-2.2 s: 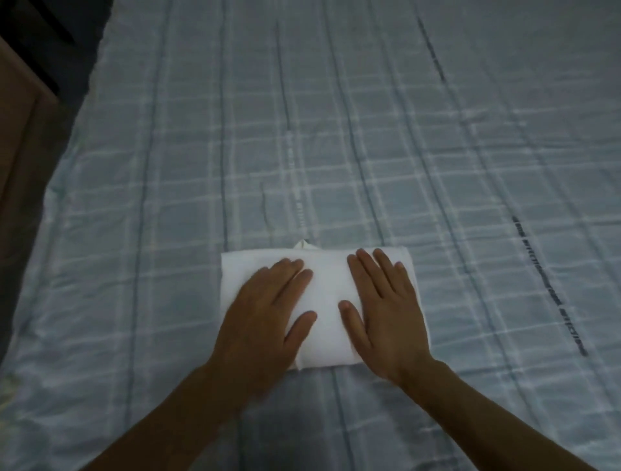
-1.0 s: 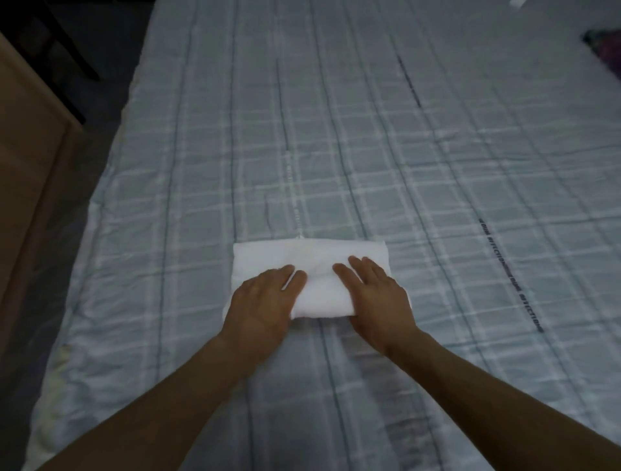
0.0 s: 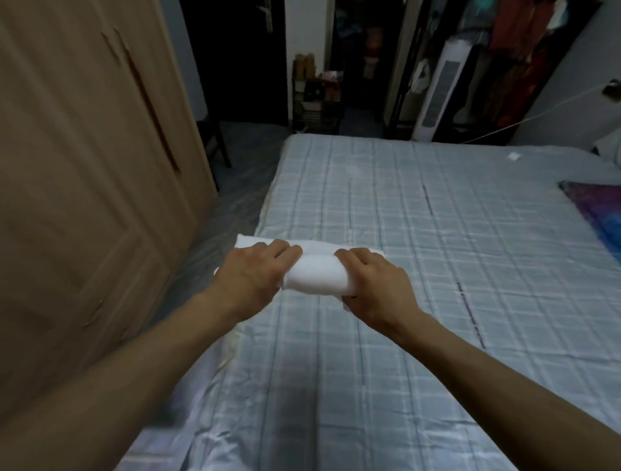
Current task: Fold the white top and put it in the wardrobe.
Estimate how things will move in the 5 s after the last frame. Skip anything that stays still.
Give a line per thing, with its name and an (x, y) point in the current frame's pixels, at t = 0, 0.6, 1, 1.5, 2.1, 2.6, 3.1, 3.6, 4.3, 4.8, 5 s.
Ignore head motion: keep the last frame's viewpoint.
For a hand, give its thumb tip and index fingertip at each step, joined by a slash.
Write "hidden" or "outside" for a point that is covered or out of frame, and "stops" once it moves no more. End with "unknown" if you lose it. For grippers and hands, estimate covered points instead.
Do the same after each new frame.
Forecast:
folded white top: (310, 266) (188, 378) hidden hidden hidden hidden hidden hidden hidden hidden hidden
left hand: (271, 287)/(288, 260) outside/(125, 404) unknown
right hand: (341, 296)/(339, 259) (264, 386)/(231, 326) unknown

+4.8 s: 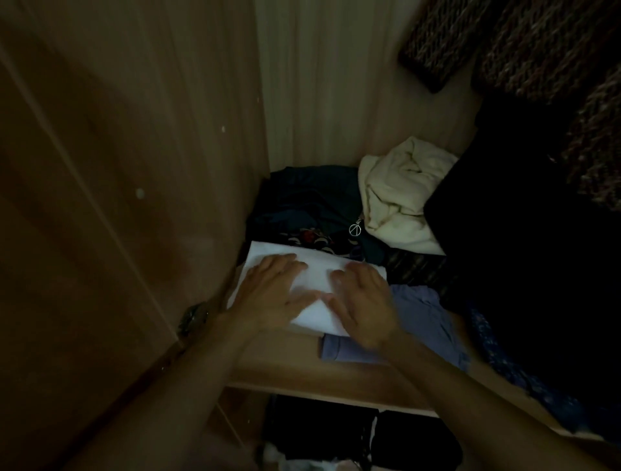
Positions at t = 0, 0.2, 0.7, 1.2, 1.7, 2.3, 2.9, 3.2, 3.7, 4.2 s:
left hand: (316, 295)/(305, 262) (306, 286)/(296, 259) (304, 280)/(295, 255) (304, 277)/(295, 247) (358, 337)/(333, 296) unknown
right hand: (327, 292)/(333, 274) (320, 290)/(328, 268) (322, 285)/(328, 260) (362, 288)/(375, 251) (467, 372)/(481, 304) unknown

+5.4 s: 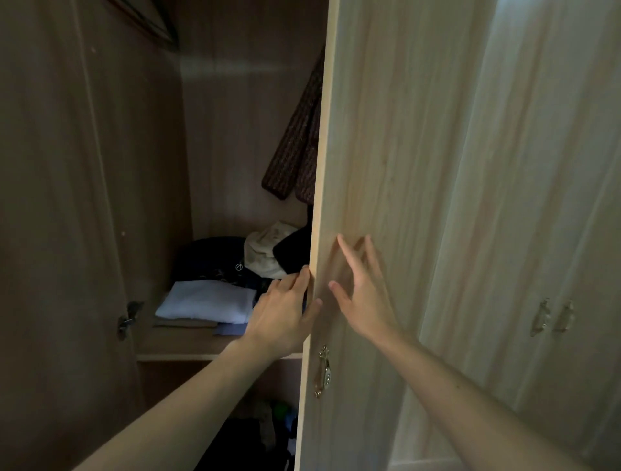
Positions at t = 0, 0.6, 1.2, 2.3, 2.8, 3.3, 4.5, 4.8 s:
wooden wardrobe door with metal handle: (380, 233) (372, 228) (365, 220) (368, 213) stops
wooden wardrobe door with metal handle: (53, 253) (53, 253) (53, 253) (53, 253) (53, 253) (53, 253) (9, 166) (31, 195)
left hand: (319, 296)/(305, 261) (299, 271)/(284, 246) (289, 259)/(282, 236) (289, 255)/(282, 232) (264, 261)/(251, 236) (135, 299)/(131, 256) outside outside
right hand: (329, 283)/(342, 234) (308, 262)/(330, 215) (300, 257)/(320, 210) (303, 248)/(314, 208) (284, 257)/(297, 228) (172, 313)/(202, 265) outside outside

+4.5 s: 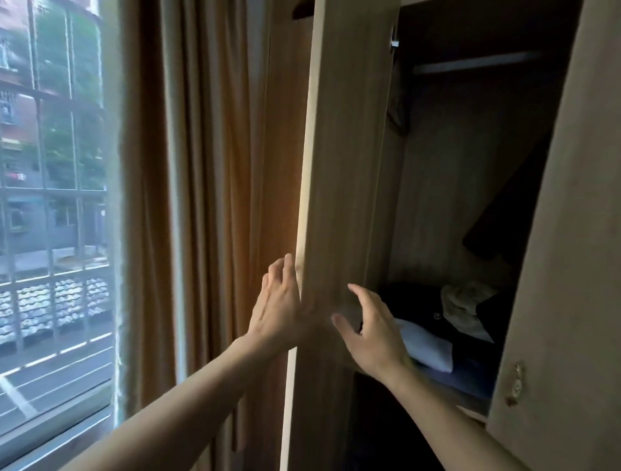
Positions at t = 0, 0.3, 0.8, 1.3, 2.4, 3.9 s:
wooden wardrobe door with metal handle: (338, 223) (329, 241) (351, 279) (401, 267) (439, 257) (428, 251)
left hand: (328, 307)/(292, 256) (310, 298)/(301, 267) (337, 315)/(347, 277) (417, 322)/(433, 288) (488, 317)/(507, 288) (489, 307)/(498, 275)
right hand: (334, 310)/(350, 279) (335, 317)/(352, 291) (379, 334)/(394, 309) (415, 337)/(428, 312) (507, 319)/(534, 296) (502, 310)/(557, 277)

